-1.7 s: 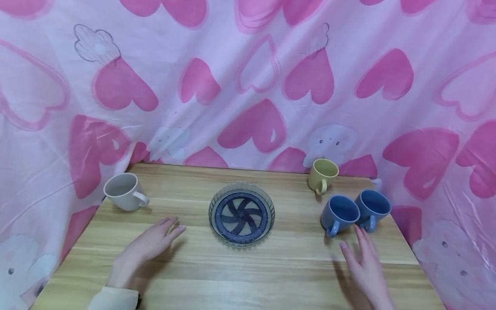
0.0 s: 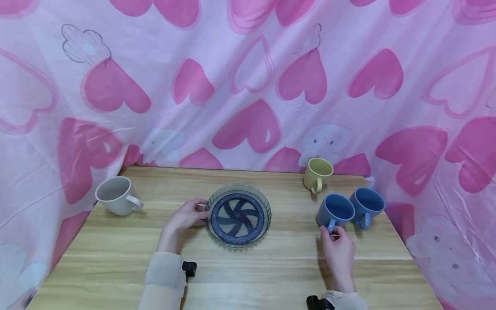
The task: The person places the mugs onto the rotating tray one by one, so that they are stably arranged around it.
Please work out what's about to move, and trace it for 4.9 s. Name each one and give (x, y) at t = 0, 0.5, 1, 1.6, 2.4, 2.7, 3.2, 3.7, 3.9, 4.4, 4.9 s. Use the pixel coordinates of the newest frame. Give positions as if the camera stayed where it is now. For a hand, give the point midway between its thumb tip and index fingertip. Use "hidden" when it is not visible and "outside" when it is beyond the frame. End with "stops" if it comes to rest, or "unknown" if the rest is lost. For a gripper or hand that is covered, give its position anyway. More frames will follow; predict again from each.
blue mug: (335, 212) (335, 212) (329, 210) (302, 190) (260, 180) (255, 181) (248, 181) (243, 183) (240, 183) (238, 185) (237, 187)
right hand: (328, 230) (328, 230) (332, 228) (308, 214) (274, 199) (269, 198) (264, 196) (261, 194) (259, 192) stops

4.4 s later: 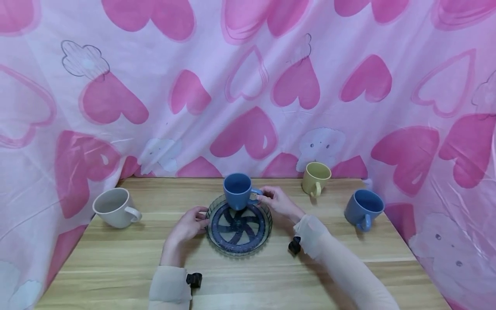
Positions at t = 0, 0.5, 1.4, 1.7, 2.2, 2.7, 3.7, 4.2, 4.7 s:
right hand: (257, 199) (256, 198) (257, 194) (255, 193) (258, 189) (266, 180) (326, 185) (360, 200) (383, 209)

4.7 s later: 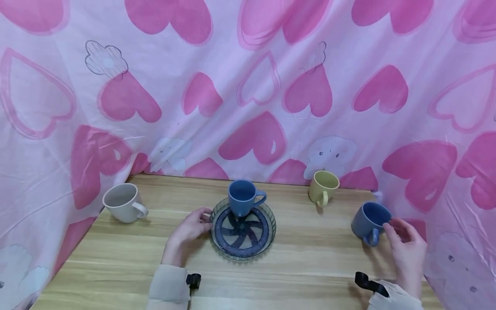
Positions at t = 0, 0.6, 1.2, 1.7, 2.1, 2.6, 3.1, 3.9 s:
blue mug: (371, 222) (371, 222) (371, 222) (372, 222) (372, 222) (372, 222) (372, 221) (369, 202)
right hand: (393, 223) (398, 239) (377, 245) (374, 243) (376, 243) (382, 244) (385, 238) (383, 223)

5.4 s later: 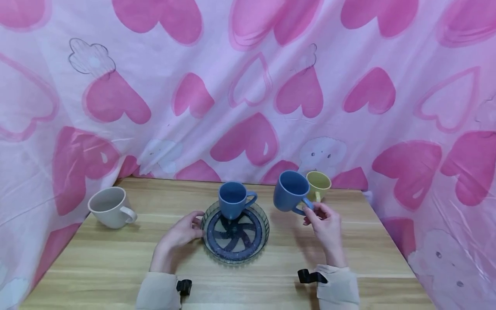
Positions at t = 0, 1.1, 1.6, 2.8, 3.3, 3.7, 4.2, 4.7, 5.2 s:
blue mug: (291, 191) (265, 198) (261, 200) (256, 204) (254, 206) stops
right hand: (307, 210) (280, 214) (275, 216) (270, 219) stops

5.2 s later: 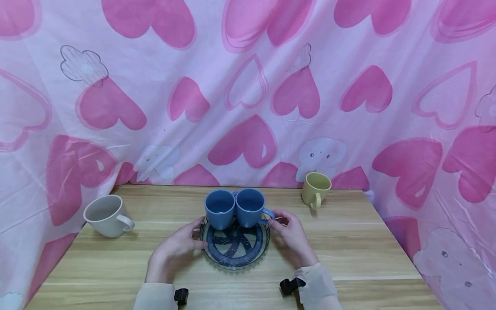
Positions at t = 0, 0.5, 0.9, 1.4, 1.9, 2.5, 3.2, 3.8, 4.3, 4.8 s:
right hand: (270, 220) (282, 212) (304, 206) (320, 199) (324, 198) (319, 203) (318, 206) (316, 208) stops

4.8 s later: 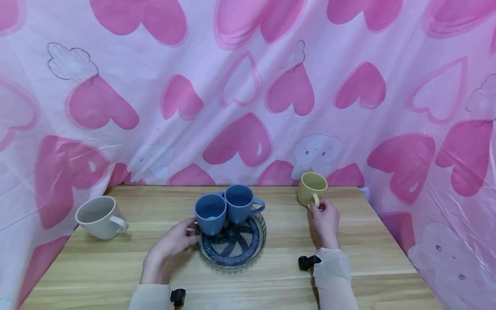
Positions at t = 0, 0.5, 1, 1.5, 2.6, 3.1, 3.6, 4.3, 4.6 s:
yellow mug: (312, 189) (312, 190) (313, 189) (316, 189) (303, 196) (293, 196) (282, 197) (269, 201) (268, 203)
right hand: (315, 206) (319, 205) (321, 204) (325, 205) (316, 214) (306, 216) (296, 216) (283, 219) (285, 220)

